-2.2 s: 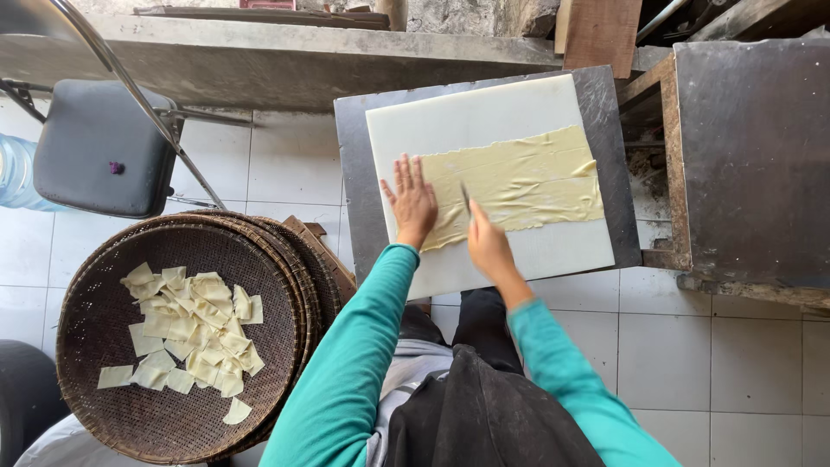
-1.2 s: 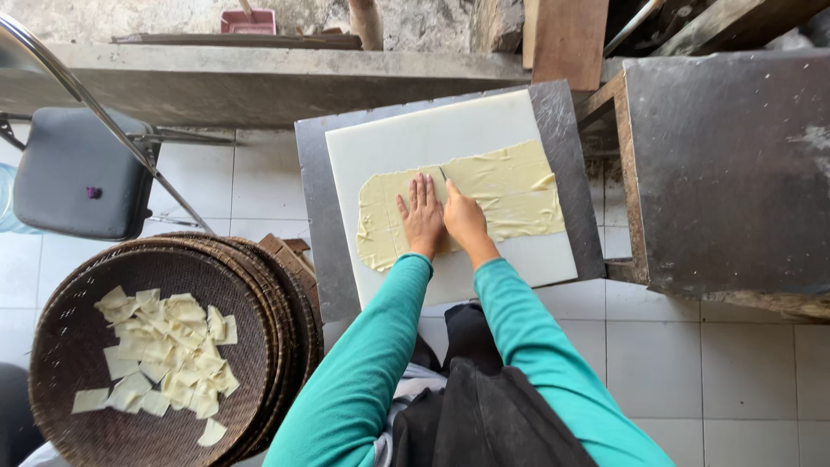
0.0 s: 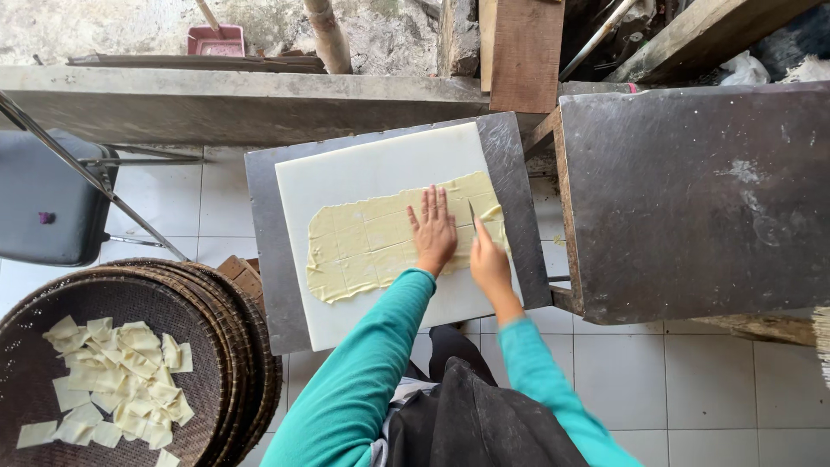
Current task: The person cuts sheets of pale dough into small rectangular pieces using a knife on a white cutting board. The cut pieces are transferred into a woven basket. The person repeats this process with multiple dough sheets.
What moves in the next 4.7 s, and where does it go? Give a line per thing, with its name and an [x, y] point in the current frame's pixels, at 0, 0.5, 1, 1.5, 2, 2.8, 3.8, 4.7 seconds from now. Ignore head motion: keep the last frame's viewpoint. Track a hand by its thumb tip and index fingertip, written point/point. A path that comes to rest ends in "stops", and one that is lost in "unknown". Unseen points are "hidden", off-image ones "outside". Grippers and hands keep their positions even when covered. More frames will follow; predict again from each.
knife with teal handle: [473, 219] [494, 304] [661, 227] hidden hidden hidden hidden [660, 253]
white cutting board: [397, 233] [397, 233] [397, 233] [406, 233] [376, 295] [196, 395] [251, 357] [395, 259]
pale dough sheet: [405, 237] [405, 237] [405, 237] [411, 245] [370, 296] hidden hidden hidden
small dough piece: hidden hidden hidden hidden hidden [206, 466] [222, 418] [352, 278]
left hand: [448, 216]/[437, 189] [455, 216]/[443, 190] [354, 269]/[318, 262] [314, 287]/[307, 301] [295, 381]/[304, 380] outside [245, 407]/[252, 406] [337, 292]/[341, 288]
right hand: [476, 243]/[478, 221] [500, 335]/[499, 305] [637, 251]/[653, 231] [521, 256]/[528, 272] [472, 253]/[490, 262] [216, 251]/[246, 243] [323, 399]/[332, 381] [376, 304]/[376, 287]

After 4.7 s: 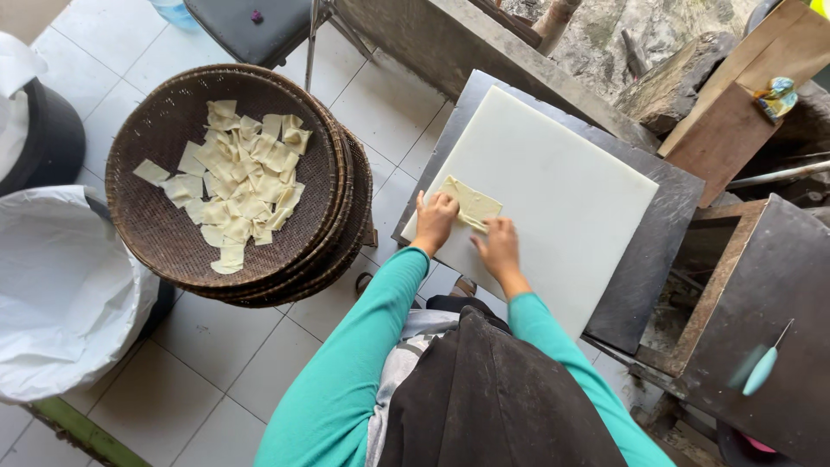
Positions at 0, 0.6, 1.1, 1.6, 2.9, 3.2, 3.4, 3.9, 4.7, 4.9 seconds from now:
pale dough sheet: hidden hidden hidden hidden hidden outside outside [638, 266] [514, 237] [550, 195]
small dough piece: [472, 205] [269, 210] hidden hidden hidden hidden hidden hidden hidden hidden
left hand: [451, 209]/[456, 208] [278, 207]/[276, 204] [376, 218]/[373, 203] outside outside outside outside [678, 228]/[729, 249] [465, 183]/[470, 180] [476, 141]/[482, 138]
right hand: [476, 239]/[487, 225] [380, 157]/[379, 156] [454, 234]/[454, 230] outside unknown

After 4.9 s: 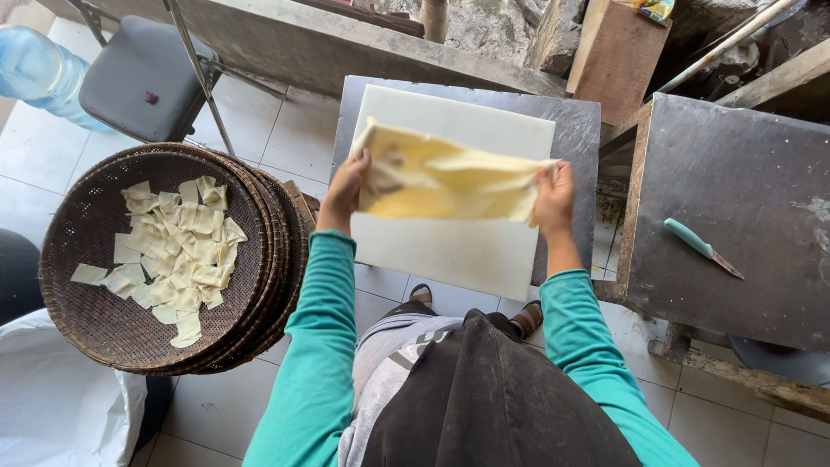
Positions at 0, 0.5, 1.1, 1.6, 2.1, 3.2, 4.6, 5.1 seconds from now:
knife with teal handle: [702, 246] [702, 246] [701, 240] [401, 173] [367, 163] [382, 186] [466, 219] [499, 216]
pale dough sheet: [451, 179] [448, 188] [435, 187] stops
left hand: [365, 154]/[375, 149] [380, 205]/[369, 195] [358, 215]/[346, 200] [369, 206]/[359, 152] [363, 202]/[360, 146] [358, 219]/[363, 159] [359, 230]/[367, 170] [371, 198]/[356, 160]
right hand: [542, 174]/[542, 171] [521, 230]/[526, 227] [678, 236]/[692, 246] [413, 180]/[409, 170] [383, 169]/[372, 160] [418, 193]/[389, 184] [502, 232]/[470, 218] [506, 239]/[506, 214]

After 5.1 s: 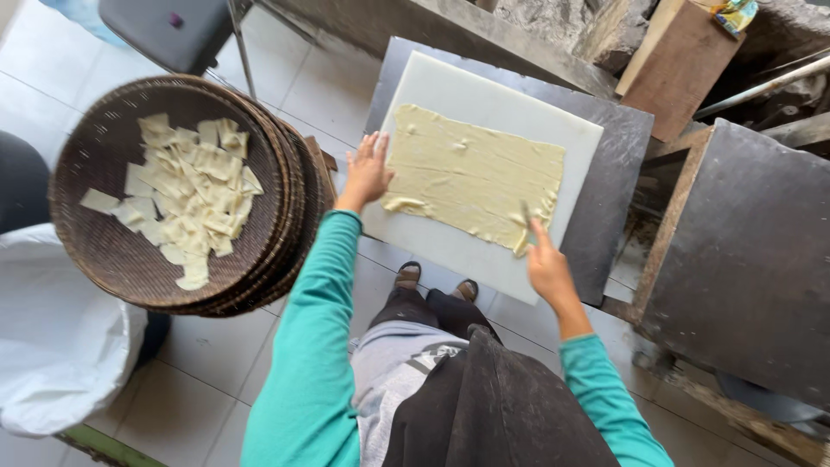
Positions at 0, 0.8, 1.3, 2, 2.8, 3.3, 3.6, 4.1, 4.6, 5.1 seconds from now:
knife with teal handle: [528, 222] [415, 248] [458, 140] [494, 200] [526, 209] [501, 267] [567, 276] [702, 294] stops
white cutting board: [480, 175] [480, 175] [480, 175] [480, 175] [480, 175] [480, 175] [480, 175] [462, 177] [447, 198] [173, 220]
pale dough sheet: [475, 176] [475, 176] [475, 176] [475, 176] [475, 176] [475, 176] [475, 176] [475, 176] [440, 194] [166, 213]
left hand: [394, 176]/[384, 134] [421, 156]/[421, 129] [441, 161]/[442, 132] [465, 177]/[465, 146] [501, 187]/[503, 157] [508, 192]/[515, 165] [496, 174]/[492, 145] [345, 198]/[335, 195] [327, 218]/[331, 226] [119, 323]/[140, 322]
right hand: [530, 246]/[535, 220] [408, 271]/[420, 243] [458, 155]/[467, 138] [483, 218]/[498, 197] [515, 227]/[530, 208] [490, 290]/[507, 266] [548, 303]/[566, 289] [606, 282]/[622, 279] [531, 260]/[531, 259] [302, 160]/[320, 170]

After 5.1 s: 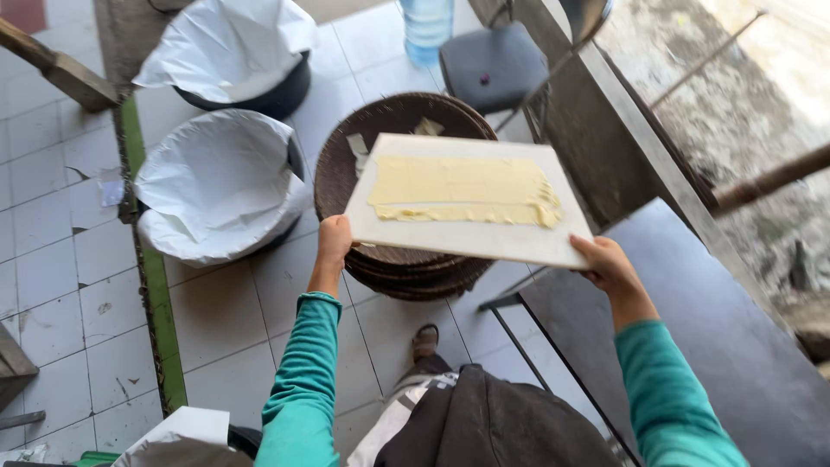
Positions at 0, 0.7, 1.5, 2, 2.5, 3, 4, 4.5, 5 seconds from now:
white cutting board: [467, 198] [468, 228] [632, 347] [687, 363] stops
small dough piece: hidden [383, 225] [568, 285] [593, 306] [524, 215] hidden hidden hidden hidden
left hand: [344, 218]/[352, 228] [339, 246]/[348, 253] [536, 292]/[513, 268] [589, 296]/[600, 278] [527, 223]/[520, 211] [633, 351]/[649, 329] outside outside outside
right hand: [575, 236]/[575, 251] [572, 256]/[569, 273] outside outside outside outside outside unknown

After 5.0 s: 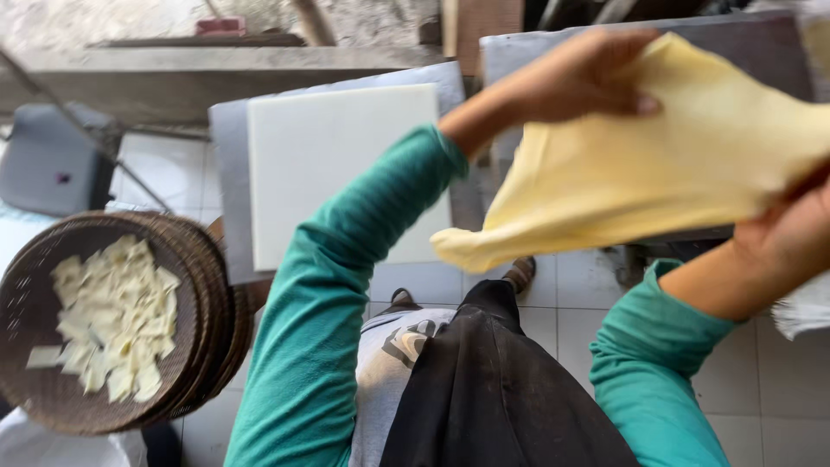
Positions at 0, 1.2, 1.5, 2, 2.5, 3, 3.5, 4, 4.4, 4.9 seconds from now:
knife with teal handle: [567, 180] [567, 180] [567, 180] [567, 180] [567, 180] [567, 180] [567, 180] [527, 138] [299, 177] [352, 180]
white cutting board: [345, 175] [345, 175] [345, 175] [345, 175] [345, 175] [345, 175] [345, 175] [364, 177] stops
pale dough sheet: [642, 156] [363, 199] [361, 198] [361, 197] [385, 201] [376, 197] stops
left hand: [660, 111]/[687, 47] [398, 234]/[398, 214] [402, 208]/[405, 197] [411, 200]/[411, 199] [313, 171]/[299, 159] [308, 166]/[300, 163] [304, 177]/[280, 159] [291, 205]/[285, 206] [300, 215]/[275, 172] [298, 222]/[292, 171]
right hand: outside/[815, 101] [439, 171]/[451, 171] [441, 144]/[450, 143] [444, 145]/[453, 145] [444, 183]/[465, 174] [422, 223]/[423, 218] [541, 192]/[567, 188] [523, 161]/[534, 157] [332, 184]/[310, 176] [394, 182]/[365, 181]

